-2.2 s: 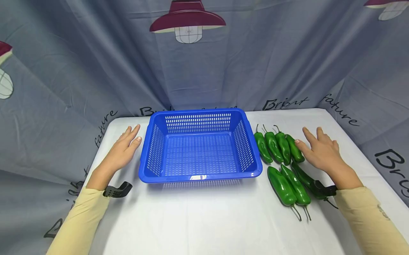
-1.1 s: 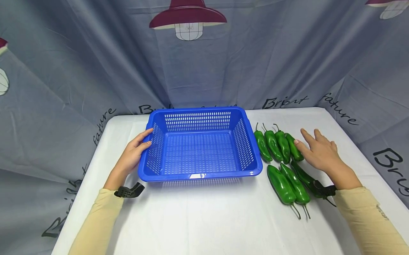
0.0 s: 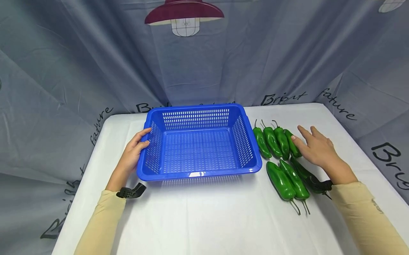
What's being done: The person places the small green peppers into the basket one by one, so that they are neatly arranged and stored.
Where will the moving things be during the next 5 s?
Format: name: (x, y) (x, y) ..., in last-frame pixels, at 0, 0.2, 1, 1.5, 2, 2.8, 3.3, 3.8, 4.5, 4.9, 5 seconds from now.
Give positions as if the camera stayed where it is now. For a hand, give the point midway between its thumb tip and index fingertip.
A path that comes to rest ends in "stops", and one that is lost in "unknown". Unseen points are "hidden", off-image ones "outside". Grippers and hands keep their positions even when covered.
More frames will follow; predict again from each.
right hand: (301, 131) (302, 130) (310, 134) (320, 153) (318, 163) (309, 171) (307, 172) stops

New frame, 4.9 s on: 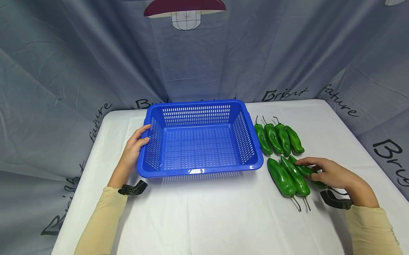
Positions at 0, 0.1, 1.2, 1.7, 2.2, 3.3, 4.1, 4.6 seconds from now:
green pepper with stem: (308, 173) (308, 173) (301, 146) (286, 134) (270, 127) (233, 123) (210, 127) (199, 130)
right hand: (307, 171) (307, 170) (304, 141) (292, 126) (276, 117) (235, 114) (211, 118) (199, 122)

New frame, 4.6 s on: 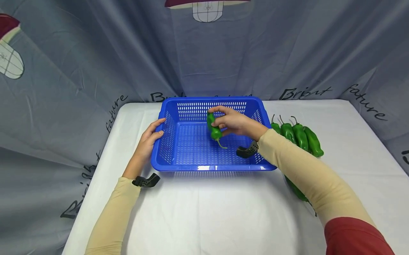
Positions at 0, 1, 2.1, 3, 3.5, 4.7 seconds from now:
green pepper with stem: (213, 127) (186, 137) (180, 140) stops
right hand: (214, 118) (185, 129) (180, 133) (186, 128) (208, 122) (268, 101)

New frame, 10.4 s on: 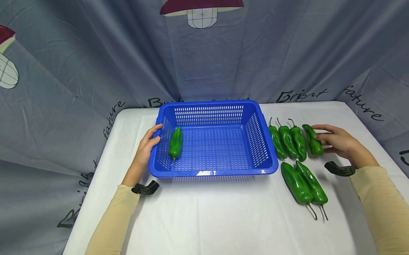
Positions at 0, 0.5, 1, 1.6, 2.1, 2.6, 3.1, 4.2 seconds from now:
stemless green pepper: (314, 140) (310, 129) (293, 114) (257, 113) (235, 118) (217, 126) (205, 131) (191, 142)
right hand: (316, 132) (316, 121) (300, 105) (261, 103) (239, 109) (221, 117) (208, 122) (192, 135)

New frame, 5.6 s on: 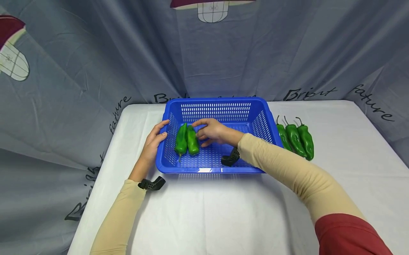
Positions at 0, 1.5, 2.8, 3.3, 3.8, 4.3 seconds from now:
right hand: (198, 132) (267, 101) (319, 119) (318, 125) (313, 130) (310, 132)

